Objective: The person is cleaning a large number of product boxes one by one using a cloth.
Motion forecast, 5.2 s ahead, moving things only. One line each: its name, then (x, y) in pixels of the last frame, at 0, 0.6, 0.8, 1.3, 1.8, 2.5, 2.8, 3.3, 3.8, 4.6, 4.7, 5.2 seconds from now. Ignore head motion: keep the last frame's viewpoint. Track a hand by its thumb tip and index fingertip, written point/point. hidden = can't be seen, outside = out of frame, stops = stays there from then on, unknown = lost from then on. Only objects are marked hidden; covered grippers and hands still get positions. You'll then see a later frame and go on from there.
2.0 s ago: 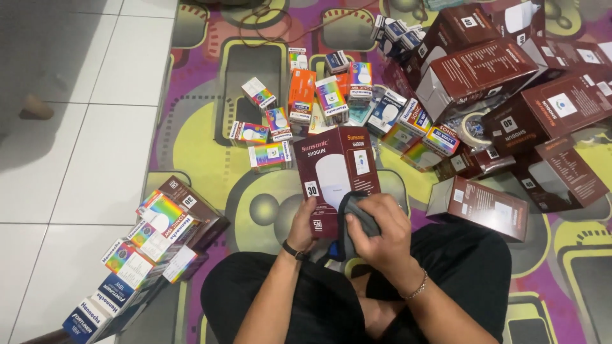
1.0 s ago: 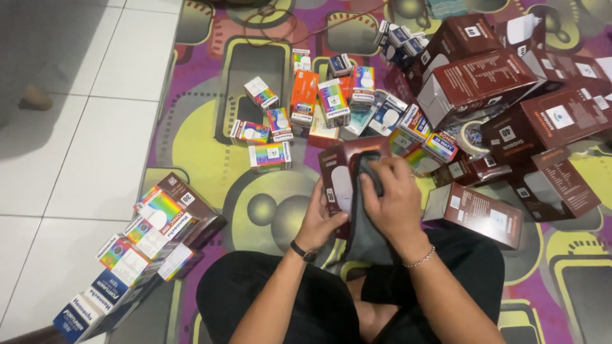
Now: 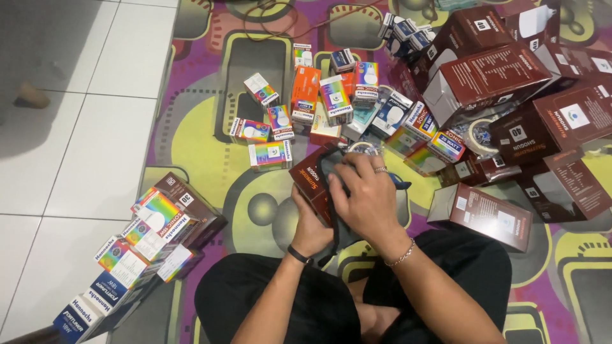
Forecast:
maroon Sunsonic 30W bulb box: (320, 183) (323, 172) (328, 182) (335, 187) (338, 191) (332, 182) (328, 197) (329, 196) (308, 190) (310, 193) (306, 192) (301, 187)
grey and blue cloth: (339, 196) (323, 190) (362, 202) (366, 204) (370, 202) (374, 194) (358, 211) (359, 217) (350, 234) (347, 216) (340, 223) (335, 218)
left hand: (356, 226)/(302, 178) (331, 207)/(291, 172) (333, 214)/(301, 170) (337, 216)/(311, 172) (339, 215)/(308, 171) (339, 219)/(296, 165) (332, 210)/(317, 178) (330, 208)/(319, 175) (299, 195)/(311, 188) (290, 194)/(310, 187) (283, 192)/(304, 184) (282, 187)/(304, 179)
right hand: (332, 173)/(335, 169) (320, 192)/(321, 185) (351, 168)/(352, 160) (349, 165)/(351, 156) (354, 167)/(356, 159) (370, 148)/(367, 142) (357, 160)/(356, 147) (357, 181)/(365, 165) (354, 203)/(350, 196) (327, 203)/(321, 167) (327, 219)/(326, 184) (331, 213)/(326, 176)

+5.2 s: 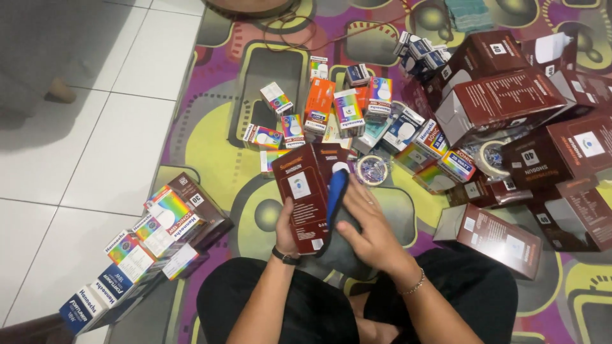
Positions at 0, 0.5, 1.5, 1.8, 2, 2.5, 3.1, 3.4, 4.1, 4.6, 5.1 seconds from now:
maroon Sunsonic 30W bulb box: (308, 196) (307, 197) (323, 189) (312, 188) (318, 193) (309, 186) (325, 186) (321, 186) (322, 179) (316, 182) (322, 181)
grey and blue cloth: (339, 229) (336, 229) (349, 224) (340, 226) (340, 229) (335, 230) (337, 237) (350, 227) (385, 207) (353, 220) (359, 219)
left hand: (289, 194)/(311, 188) (282, 195)/(305, 186) (325, 204)/(301, 172) (309, 203)/(290, 175) (317, 201)/(290, 172) (303, 196)/(282, 175) (306, 194)/(318, 184) (312, 198)/(319, 185) (294, 185)/(315, 176) (298, 197)/(312, 181) (301, 193)/(307, 179)
right hand: (336, 224)/(333, 187) (334, 223)/(329, 189) (347, 176)/(341, 158) (345, 181)/(333, 167) (352, 191)/(339, 192) (341, 190)/(346, 202) (345, 218)/(344, 209) (362, 199)/(369, 185) (422, 162)/(431, 155) (361, 205)/(365, 181) (375, 194)/(364, 189)

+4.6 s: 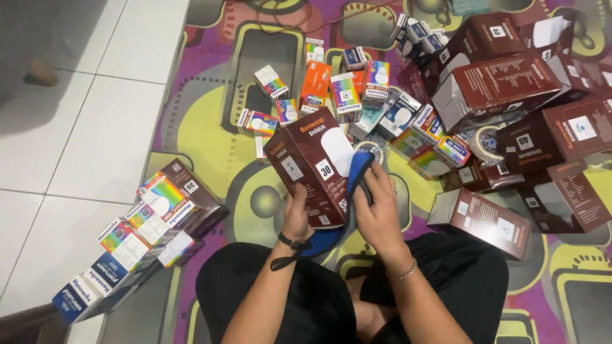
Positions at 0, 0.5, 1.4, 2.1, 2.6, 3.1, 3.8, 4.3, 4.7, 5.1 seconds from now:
maroon Sunsonic 30W bulb box: (314, 168) (320, 167) (310, 164) (312, 171) (318, 176) (328, 182) (316, 177) (325, 168) (310, 169) (318, 168)
grey and blue cloth: (352, 205) (357, 204) (395, 189) (355, 204) (366, 197) (383, 201) (382, 219) (374, 217) (352, 196) (356, 194)
left hand: (296, 183)/(309, 168) (299, 179)/(304, 165) (315, 185)/(320, 171) (331, 201)/(322, 172) (336, 203)/(329, 180) (339, 224)/(338, 195) (305, 199)/(323, 189) (292, 182)/(314, 180) (298, 179)/(323, 167) (314, 182)/(327, 171)
right hand: (360, 190)/(363, 167) (374, 179)/(363, 175) (425, 191)/(437, 174) (348, 186)/(344, 164) (352, 174)/(346, 159) (371, 149)/(356, 124) (349, 196)/(334, 166) (416, 169)/(398, 166) (337, 193)/(341, 173) (364, 202)/(354, 180)

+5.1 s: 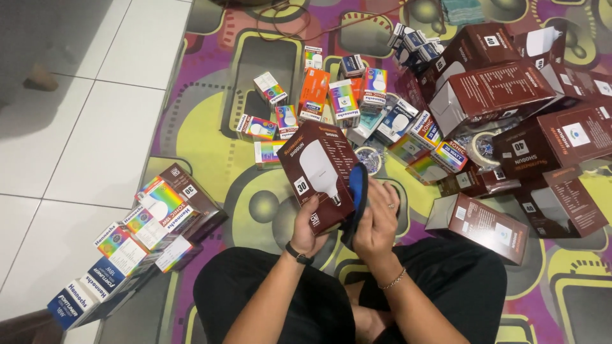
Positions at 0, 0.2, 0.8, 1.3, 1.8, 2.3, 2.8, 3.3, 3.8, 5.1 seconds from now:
maroon Sunsonic 30W bulb box: (319, 175) (327, 177) (342, 177) (345, 177) (335, 183) (326, 187) (327, 194) (346, 199) (352, 219) (337, 185)
grey and blue cloth: (357, 201) (364, 211) (373, 201) (375, 200) (364, 193) (361, 183) (377, 202) (396, 217) (389, 236) (348, 235)
left hand: (315, 188)/(328, 177) (327, 201)/(335, 194) (361, 210)/(338, 169) (355, 222)/(309, 167) (349, 226)/(291, 163) (340, 218)/(311, 174) (351, 222)/(327, 180) (361, 225)/(348, 187) (368, 241)/(354, 196) (352, 214)/(337, 183)
right hand: (365, 208)/(355, 186) (349, 218)/(342, 192) (392, 143)/(398, 123) (387, 173)/(371, 182) (368, 188)/(358, 171) (334, 215)/(325, 185) (341, 220)/(335, 189) (362, 209)/(355, 181) (377, 195)/(374, 190) (391, 195)/(379, 184)

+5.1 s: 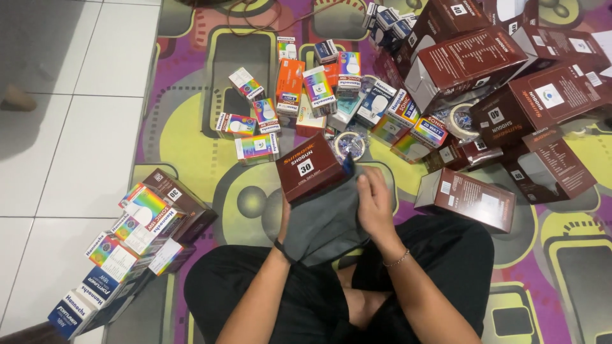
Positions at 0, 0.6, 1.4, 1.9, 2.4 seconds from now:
maroon Sunsonic 30W bulb box: (311, 172) (316, 176) (318, 189) (306, 191) (310, 186)
grey and blue cloth: (327, 220) (353, 209) (357, 208) (348, 210) (336, 207)
left hand: (328, 199)/(311, 170) (332, 204)/(308, 171) (323, 206)/(317, 177) (293, 193)/(301, 176) (319, 199)/(293, 163)
right hand: (364, 176)/(352, 166) (377, 158)/(380, 141) (364, 173)/(356, 164) (346, 181)/(351, 166) (330, 187)/(328, 176)

